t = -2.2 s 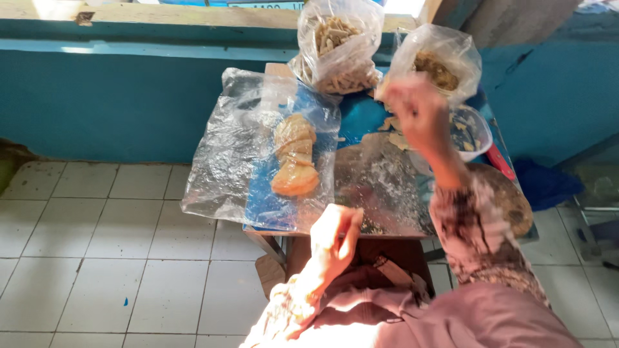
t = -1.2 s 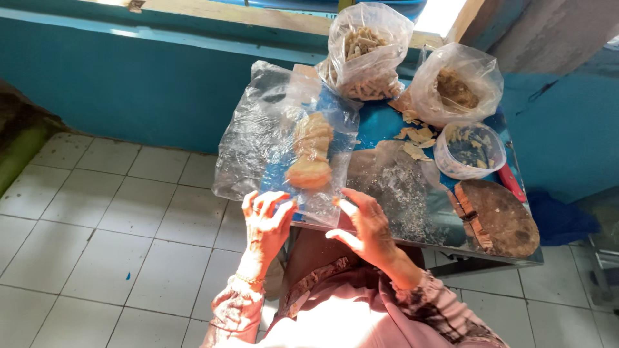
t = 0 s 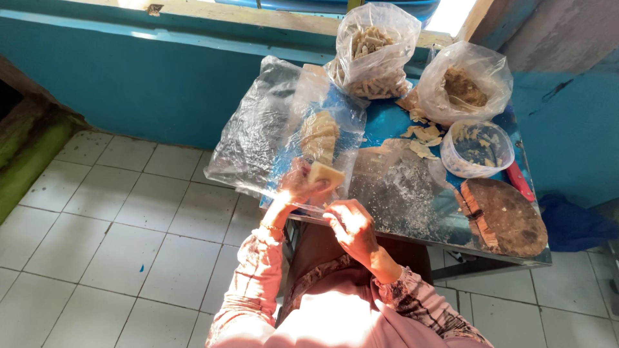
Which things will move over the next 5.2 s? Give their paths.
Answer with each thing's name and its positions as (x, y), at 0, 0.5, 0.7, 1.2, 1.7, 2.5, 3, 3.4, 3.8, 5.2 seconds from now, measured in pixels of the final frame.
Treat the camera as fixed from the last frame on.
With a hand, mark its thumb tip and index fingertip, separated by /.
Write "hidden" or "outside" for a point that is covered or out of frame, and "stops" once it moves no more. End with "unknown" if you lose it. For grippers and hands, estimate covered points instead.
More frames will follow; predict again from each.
stack of wedge-shaped pastry wrappers: (325, 177) (264, 227) (243, 209) (386, 156) (375, 142) (375, 143) (379, 146) (375, 145) stops
thin pastry wrapper: hidden hidden hidden hidden hidden hidden hidden (390, 130) (400, 158) (391, 201)
left hand: (326, 184)/(310, 169) (259, 231)/(262, 205) (245, 224)/(242, 190) (385, 155)/(386, 130) (331, 155)/(315, 125) (336, 148)/(332, 115) (365, 158)/(376, 139) (365, 156)/(372, 145) (366, 149)/(373, 139) (373, 210)/(378, 200)
right hand: (328, 215)/(330, 210) (322, 189)/(321, 158) (313, 203)/(311, 177) (410, 153)/(402, 140) (380, 144)/(389, 129) (396, 132)/(400, 125) (384, 138)/(387, 136) (394, 135)/(394, 134) (410, 163)/(409, 158) (438, 174)/(431, 167)

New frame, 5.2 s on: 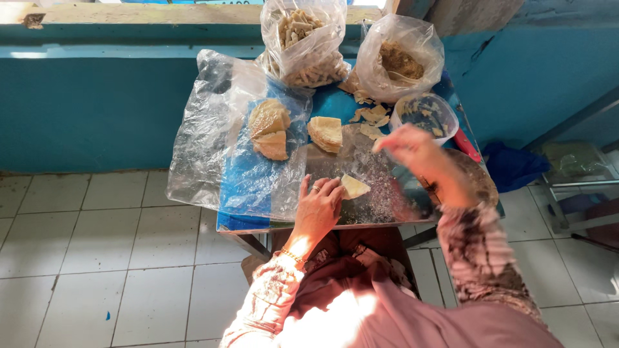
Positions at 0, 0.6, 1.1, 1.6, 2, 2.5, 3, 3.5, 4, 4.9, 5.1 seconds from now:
small white plastic spoon: hidden hidden hidden hidden hidden hidden (400, 73) (403, 75) (406, 78) (356, 180) (359, 178)
right hand: (393, 150)/(384, 145) (366, 186)/(349, 178) (368, 182)/(352, 173) (395, 150)/(384, 140) (402, 38)/(406, 39) (408, 75)/(407, 75) (411, 71)/(410, 69) (403, 72)/(398, 71) (418, 82)/(417, 81) (366, 176)/(364, 170) (370, 173)/(367, 168)

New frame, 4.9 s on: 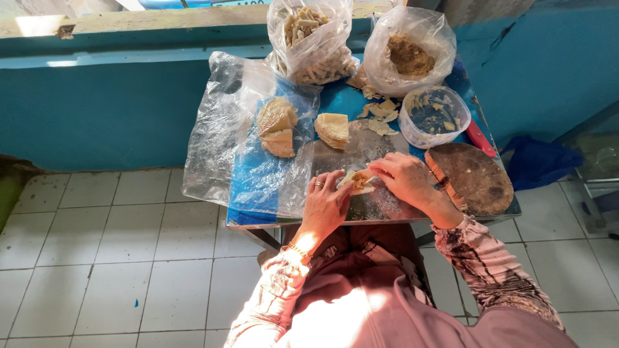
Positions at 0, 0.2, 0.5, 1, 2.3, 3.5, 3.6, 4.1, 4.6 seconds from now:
small white plastic spoon: (363, 176) (366, 174) (370, 164) (422, 53) (404, 67) stops
left hand: (349, 194)/(352, 183) (349, 197)/(352, 183) (345, 196)/(347, 181) (344, 189)/(341, 185) (350, 194)/(350, 186) (349, 186)/(348, 181) (352, 190)/(350, 186) (354, 183)/(351, 183) (353, 180)/(353, 180)
right hand: (375, 172)/(373, 166) (379, 169)/(376, 164) (387, 158)/(384, 152) (434, 52)/(431, 46) (361, 192)/(362, 179) (355, 182)/(356, 178) (357, 184)/(359, 181) (361, 192)/(363, 186) (360, 184)/(363, 178)

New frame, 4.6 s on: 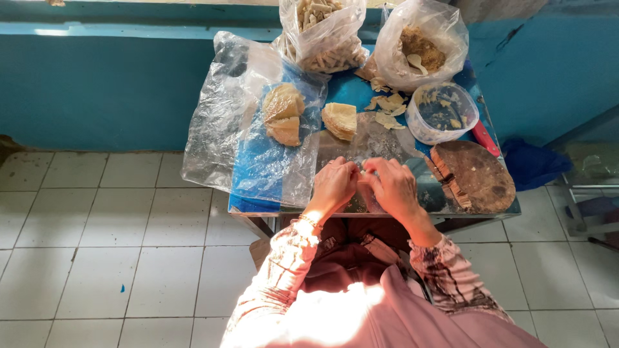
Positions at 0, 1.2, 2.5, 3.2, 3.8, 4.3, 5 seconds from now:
thin pastry wrapper: (362, 171) (359, 165) (417, 47) stops
thin pastry wrapper: hidden hidden (375, 100) (363, 172) (372, 166) (370, 166) (361, 167)
left hand: (355, 174)/(355, 174) (343, 165)/(351, 163) (333, 128)/(338, 120) (359, 163)/(365, 157) (365, 170)/(356, 164) (362, 168)/(354, 163) (346, 160)/(345, 154)
right hand: (363, 177)/(366, 171) (369, 163)/(368, 157) (378, 103)/(374, 99) (370, 166)/(371, 158) (385, 156)/(381, 153) (388, 158)/(382, 154) (378, 158)/(370, 149)

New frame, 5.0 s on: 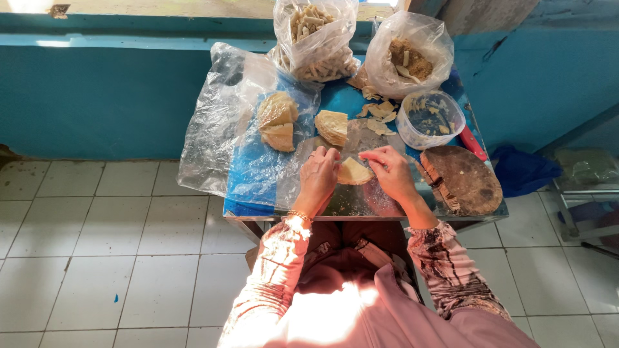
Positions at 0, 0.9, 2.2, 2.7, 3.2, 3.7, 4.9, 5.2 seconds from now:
left hand: (340, 165)/(338, 160) (346, 185)/(348, 179) (348, 186)/(349, 181) (348, 186)/(349, 181) (347, 188)/(348, 183) (347, 194)/(347, 189) stops
right hand: (371, 163)/(363, 155) (427, 117)/(423, 106) (373, 171)/(356, 161) (369, 175)/(349, 164) (373, 175)/(354, 168) (420, 61)/(417, 59) (398, 28)/(406, 27) (422, 82)/(422, 78)

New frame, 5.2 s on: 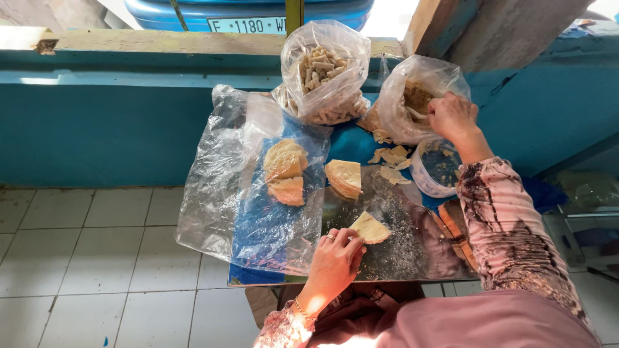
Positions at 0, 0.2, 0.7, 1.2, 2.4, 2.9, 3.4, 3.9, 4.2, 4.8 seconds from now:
small white plastic spoon: (418, 115) (419, 111) (418, 114) (428, 108) (375, 218) (429, 100) (425, 117) stops
left hand: (362, 251)/(362, 242) (361, 250)/(360, 242) (360, 249)/(361, 242) (358, 247)/(358, 241) (357, 234)/(365, 223) (351, 233)/(348, 229) (352, 229)/(347, 225) (351, 221)/(348, 217) (351, 222)/(349, 212) (349, 223)/(348, 219)
right hand: (432, 117)/(431, 112) (435, 108)/(429, 103) (431, 106)/(430, 106) (446, 108)/(445, 110) (389, 214)/(389, 208) (448, 106)/(451, 108) (393, 206)/(394, 200) (380, 221)/(383, 218) (379, 223)/(382, 213) (378, 222)/(382, 220)

